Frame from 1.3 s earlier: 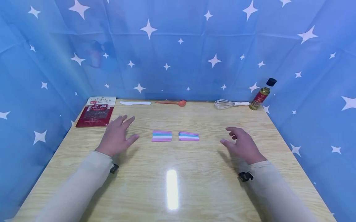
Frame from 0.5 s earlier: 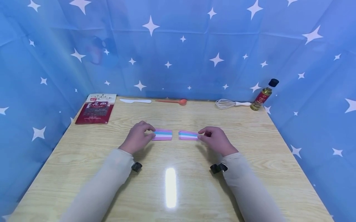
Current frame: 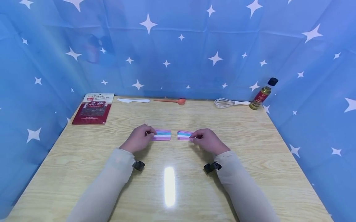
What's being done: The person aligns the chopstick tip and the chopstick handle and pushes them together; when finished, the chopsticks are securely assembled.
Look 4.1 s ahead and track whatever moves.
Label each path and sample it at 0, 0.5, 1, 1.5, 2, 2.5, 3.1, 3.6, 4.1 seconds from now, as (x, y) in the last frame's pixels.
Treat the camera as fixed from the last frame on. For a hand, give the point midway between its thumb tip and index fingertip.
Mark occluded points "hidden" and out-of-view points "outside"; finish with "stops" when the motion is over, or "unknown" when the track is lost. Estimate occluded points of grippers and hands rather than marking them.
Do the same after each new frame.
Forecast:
pink chopstick handle: (161, 140) (161, 140) (161, 140) (161, 140) (160, 142) (166, 138) (166, 137) (165, 134) (165, 134)
left hand: (159, 135) (161, 138) (160, 139) (159, 141) (158, 143) (164, 139) (164, 138) stops

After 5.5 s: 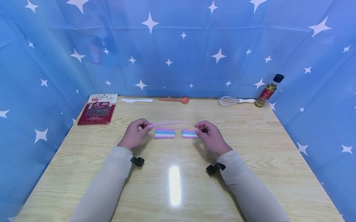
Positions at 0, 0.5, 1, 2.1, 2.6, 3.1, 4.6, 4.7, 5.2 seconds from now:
pink chopstick handle: (157, 125) (145, 124) stops
pink chopstick tip: (175, 122) (161, 119) stops
left hand: (156, 127) (143, 126) (141, 127) (164, 139) (160, 141) (164, 138) (168, 134) stops
right hand: (200, 129) (200, 129) (198, 131) (198, 140) (200, 143) (199, 141) (195, 134) stops

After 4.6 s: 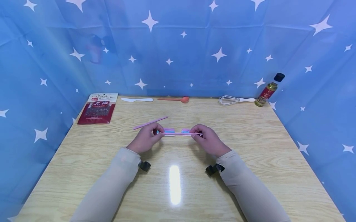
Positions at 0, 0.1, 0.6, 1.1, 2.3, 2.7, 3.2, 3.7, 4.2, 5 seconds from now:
pink chopstick handle: (167, 134) (167, 134) (168, 133) (161, 127) (142, 125) stops
pink chopstick tip: (187, 134) (187, 134) (187, 133) (182, 126) (158, 119) stops
white chopstick handle: (166, 135) (166, 135) (166, 135) (166, 135) (166, 135) (166, 135) (166, 135) (162, 141) (161, 142) (168, 136)
white chopstick tip: (189, 135) (189, 135) (189, 135) (189, 135) (189, 135) (189, 135) (189, 135) (190, 136) (193, 144) (187, 135)
left hand: (168, 134) (168, 133) (168, 134) (157, 127) (138, 124) (154, 128) (163, 135) (162, 139) (160, 141) (167, 137)
right hand: (196, 134) (196, 134) (196, 133) (198, 128) (196, 131) (197, 138) (197, 139) (197, 139) (202, 144) (195, 136)

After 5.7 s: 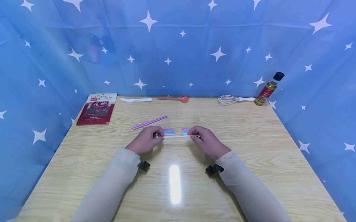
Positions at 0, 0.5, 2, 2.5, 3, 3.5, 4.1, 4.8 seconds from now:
white chopstick handle: (167, 137) (168, 138) (168, 133) (144, 119) (140, 122) stops
white chopstick tip: (187, 136) (187, 137) (187, 134) (161, 114) (157, 117) stops
white chopstick handle: (169, 134) (169, 134) (169, 134) (169, 134) (169, 134) (169, 134) (169, 134) (163, 140)
white chopstick tip: (188, 134) (188, 134) (188, 134) (188, 134) (188, 134) (188, 134) (188, 134) (192, 141)
left hand: (168, 138) (168, 139) (168, 134) (143, 121) (137, 123) (144, 123) (163, 136) (159, 141)
right hand: (194, 136) (194, 137) (195, 134) (197, 131) (195, 134) (195, 135) (197, 138) (201, 143)

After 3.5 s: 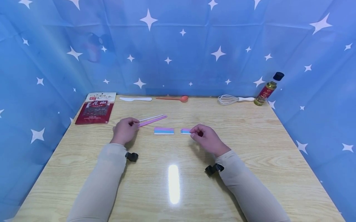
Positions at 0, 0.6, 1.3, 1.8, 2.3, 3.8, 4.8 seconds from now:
white chopstick handle: (164, 134) (164, 134) (162, 140) (168, 134) (167, 134) (163, 129) (140, 121)
white chopstick tip: (186, 134) (186, 134) (192, 141) (189, 134) (187, 132) (183, 129) (156, 116)
left hand: (143, 123) (163, 136) (159, 141) (164, 136) (165, 136) (161, 129) (136, 123)
right hand: (195, 135) (196, 137) (201, 143) (196, 134) stops

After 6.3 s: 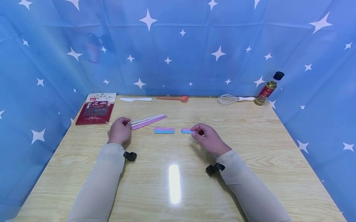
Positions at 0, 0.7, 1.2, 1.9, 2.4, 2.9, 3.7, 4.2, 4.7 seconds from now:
blue chopstick handle: (165, 133) (165, 133) (162, 138) (167, 135) (168, 135) (169, 133) (166, 131) (148, 126) (144, 127)
blue chopstick tip: (187, 133) (187, 133) (190, 142) (187, 134) (186, 135) (188, 133) (186, 133) (164, 122) (159, 120)
left hand: (134, 121) (163, 134) (161, 139) (165, 136) (166, 135) (169, 134) (165, 131) (145, 126) (141, 129)
right hand: (196, 133) (197, 137) (199, 143) (195, 136) (196, 135) (195, 134) (195, 131) (197, 127) (196, 128)

